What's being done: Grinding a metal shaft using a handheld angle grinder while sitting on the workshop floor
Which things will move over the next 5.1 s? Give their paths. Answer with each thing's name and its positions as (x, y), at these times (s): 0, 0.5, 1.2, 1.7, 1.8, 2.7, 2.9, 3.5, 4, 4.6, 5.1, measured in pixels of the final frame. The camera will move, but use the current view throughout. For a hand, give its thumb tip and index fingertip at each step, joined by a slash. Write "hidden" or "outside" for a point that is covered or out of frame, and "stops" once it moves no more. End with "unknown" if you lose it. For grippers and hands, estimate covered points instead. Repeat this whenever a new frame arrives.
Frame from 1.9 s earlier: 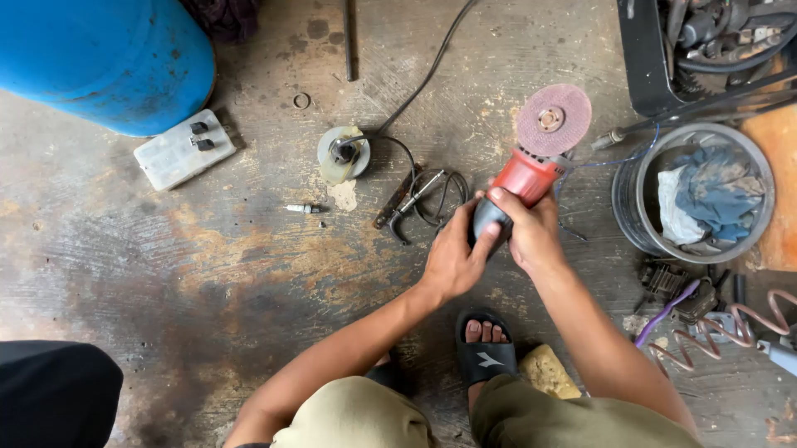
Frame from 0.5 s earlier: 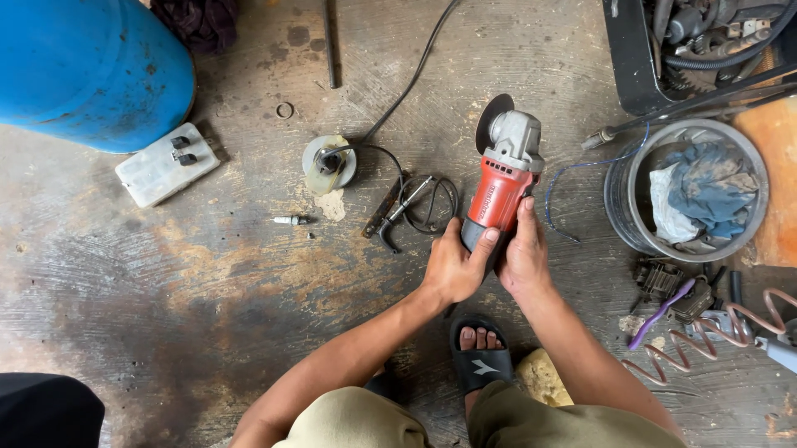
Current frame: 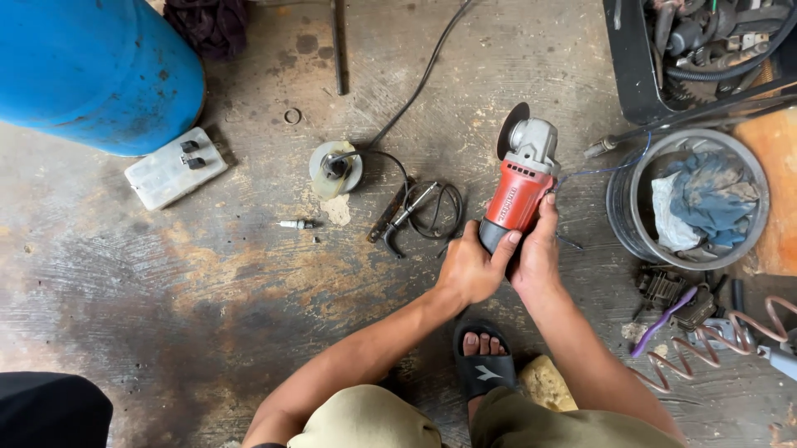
red angle grinder: (517, 197) (516, 192) (580, 191) (571, 194) (570, 195) (544, 227) (534, 232) (523, 238) (547, 235) stops
metal shaft with curved lever: (407, 212) (407, 212) (407, 210) (405, 208) (392, 206) (422, 184) (434, 190) (439, 190) (406, 197) (407, 232) (413, 195)
left hand: (515, 238)/(488, 241) (499, 241)/(477, 241) (392, 233)/(383, 221) (389, 228)/(378, 217) (379, 222)/(372, 222) (416, 209)/(410, 202) (423, 216)/(417, 207) (424, 220)/(418, 211) (391, 190)/(392, 185) (397, 207)/(410, 209) (408, 217)/(416, 192)
right hand: (547, 183)/(519, 185) (496, 196)/(499, 198) (563, 203)/(568, 191) (551, 210)/(556, 190) (551, 211)/(556, 188) (514, 247)/(547, 210) (498, 252)/(534, 214) (490, 259)/(523, 223) (515, 251)/(534, 220) (520, 247)/(528, 219) (521, 256)/(539, 220)

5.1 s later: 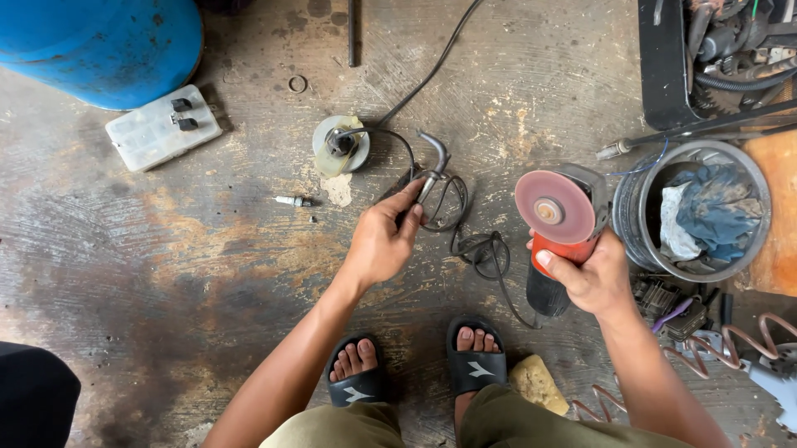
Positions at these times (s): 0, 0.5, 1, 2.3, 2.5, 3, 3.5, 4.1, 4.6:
red angle grinder: (560, 239) (545, 237) (536, 235) stops
metal shaft with curved lever: (427, 188) (439, 183) (451, 185) stops
left hand: (416, 210)/(426, 184) (426, 210)/(422, 197) (431, 211)/(425, 205) (435, 213)/(431, 205) stops
right hand: (530, 259)/(551, 224) (516, 259)/(544, 222) (507, 259)/(538, 224) (500, 255)/(534, 219) stops

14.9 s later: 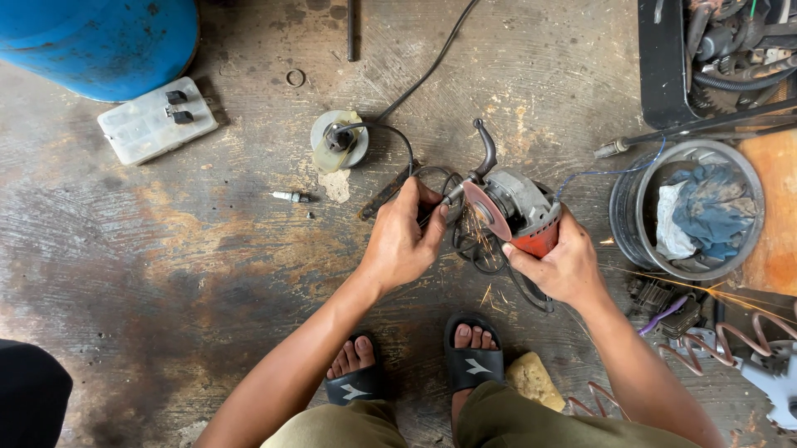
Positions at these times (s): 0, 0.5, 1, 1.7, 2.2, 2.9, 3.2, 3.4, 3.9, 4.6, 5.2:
left hand: (443, 212)/(438, 205) (443, 210)/(439, 205) (441, 207)/(439, 204) (441, 206)/(437, 203) (442, 207)/(438, 204) (441, 204)/(438, 203) (437, 201)/(436, 200) (433, 198)/(432, 197) (433, 199)/(436, 199) (434, 200)/(437, 203) (438, 205)/(438, 204)

